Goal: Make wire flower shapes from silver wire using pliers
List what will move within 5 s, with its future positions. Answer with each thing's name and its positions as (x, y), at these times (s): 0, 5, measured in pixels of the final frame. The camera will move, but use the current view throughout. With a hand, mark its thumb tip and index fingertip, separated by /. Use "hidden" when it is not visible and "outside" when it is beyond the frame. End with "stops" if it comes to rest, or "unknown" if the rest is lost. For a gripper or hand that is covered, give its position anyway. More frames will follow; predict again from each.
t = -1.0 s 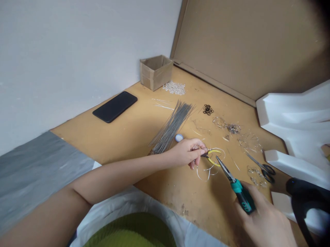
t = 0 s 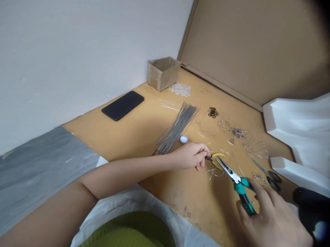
green-handled long-nose pliers: (240, 185) (249, 190)
looped silver wire flower: (212, 165) (222, 176)
left hand: (206, 154)/(209, 157) (217, 161)/(217, 166)
right hand: (243, 194)/(247, 178) (251, 200)/(252, 184)

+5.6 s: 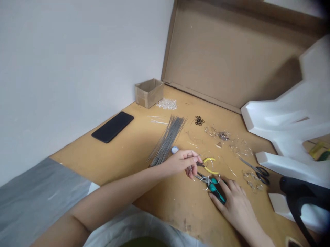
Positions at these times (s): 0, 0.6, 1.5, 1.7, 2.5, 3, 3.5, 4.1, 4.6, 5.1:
looped silver wire flower: (203, 176) (201, 160) (196, 165) stops
left hand: (201, 159)/(201, 162) (201, 157)/(197, 156) (192, 151)/(189, 149) (192, 151)/(190, 150) (193, 161)/(196, 161) (194, 154)/(194, 157) (194, 153)/(193, 155) (193, 153)/(195, 156) (192, 154)/(191, 156) (192, 153)/(188, 156)
right hand: (213, 193)/(214, 178) (207, 157)/(201, 153) (204, 160)/(198, 163) stops

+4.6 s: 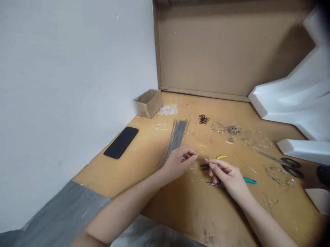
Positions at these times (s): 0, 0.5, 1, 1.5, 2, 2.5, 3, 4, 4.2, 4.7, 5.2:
looped silver wire flower: (203, 169) (203, 168) (204, 168) (205, 168) (204, 168) (203, 167) (201, 164) (200, 163) (200, 163) (202, 171) (203, 172)
left hand: (197, 157)/(197, 159) (197, 156)/(194, 159) (197, 154)/(193, 156) (198, 154)/(193, 157) (197, 154)/(193, 157) (197, 153)/(192, 156) (196, 152)/(191, 154) (194, 151)/(191, 153) (194, 151)/(191, 153) (198, 157)/(195, 159) (199, 159)/(197, 161)
right hand: (210, 164)/(205, 162) (211, 163)/(207, 162) (212, 162)/(209, 161) (212, 162)/(209, 162) (212, 163)/(208, 162) (213, 162)/(209, 161) (216, 161)/(210, 158) (215, 165)/(209, 159) (214, 165)/(208, 158) (209, 164)/(207, 164) (209, 164)/(207, 166)

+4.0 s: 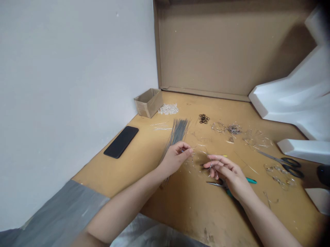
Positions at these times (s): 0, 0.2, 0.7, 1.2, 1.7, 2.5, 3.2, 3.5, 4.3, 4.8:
looped silver wire flower: (200, 163) (200, 163) (202, 170) (203, 171) (198, 177) (194, 178) stops
left hand: (194, 150)/(191, 152) (194, 150)/(191, 152) (198, 156)/(195, 159) (199, 158)/(197, 160) (197, 156)/(196, 157) (195, 157)/(194, 158) stops
right hand: (215, 164)/(209, 158) (214, 164)/(208, 158) (209, 163)/(207, 163) (209, 163)/(207, 165) (204, 166)/(203, 169) (201, 168)/(200, 171) (201, 168)/(200, 170) (204, 170)/(202, 170) stops

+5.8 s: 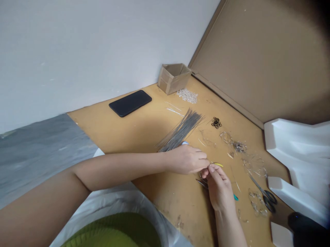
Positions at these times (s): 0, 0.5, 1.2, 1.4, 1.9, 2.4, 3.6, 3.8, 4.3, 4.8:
looped silver wire flower: (204, 173) (203, 171) (201, 171) (201, 170) (197, 161) (199, 164) (193, 158) (194, 159) (193, 160) (194, 162)
left hand: (205, 168)/(204, 166) (205, 157)/(207, 159) (205, 154)/(204, 152) (205, 154)/(203, 154) (203, 146)/(200, 149) (204, 149)/(203, 149) (198, 134)/(197, 133) (199, 137)/(198, 135) (201, 142)/(199, 140) (198, 140)/(198, 140)
right hand: (210, 167)/(208, 168) (211, 168)/(208, 165) (211, 167)/(206, 164) (211, 168)/(205, 164) (207, 167)/(208, 159) (210, 168)/(212, 157) (205, 164)/(209, 152) (205, 164)/(210, 151) (204, 163)/(209, 150) (206, 165)/(209, 154)

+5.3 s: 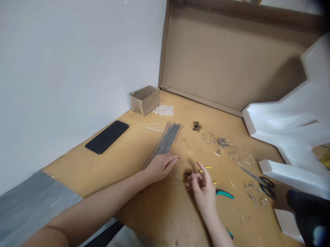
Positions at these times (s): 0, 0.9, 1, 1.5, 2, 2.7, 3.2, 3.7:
looped silver wire flower: (183, 174) (169, 200) (170, 204) (172, 206) (165, 195) (178, 155) (171, 168) (174, 168)
left hand: (176, 160)/(181, 158) (178, 163)/(181, 168) (178, 163)/(179, 171) (177, 162)/(179, 171) (179, 166)/(178, 175) (181, 162)/(180, 172) (165, 146)/(169, 147) (153, 126)/(154, 128)
right hand: (192, 175)/(196, 162) (194, 180)/(199, 166) (195, 180)/(200, 165) (195, 180)/(201, 165) (192, 181)/(193, 170) (191, 175)/(188, 177) (186, 178)/(182, 176) (200, 176)/(197, 171)

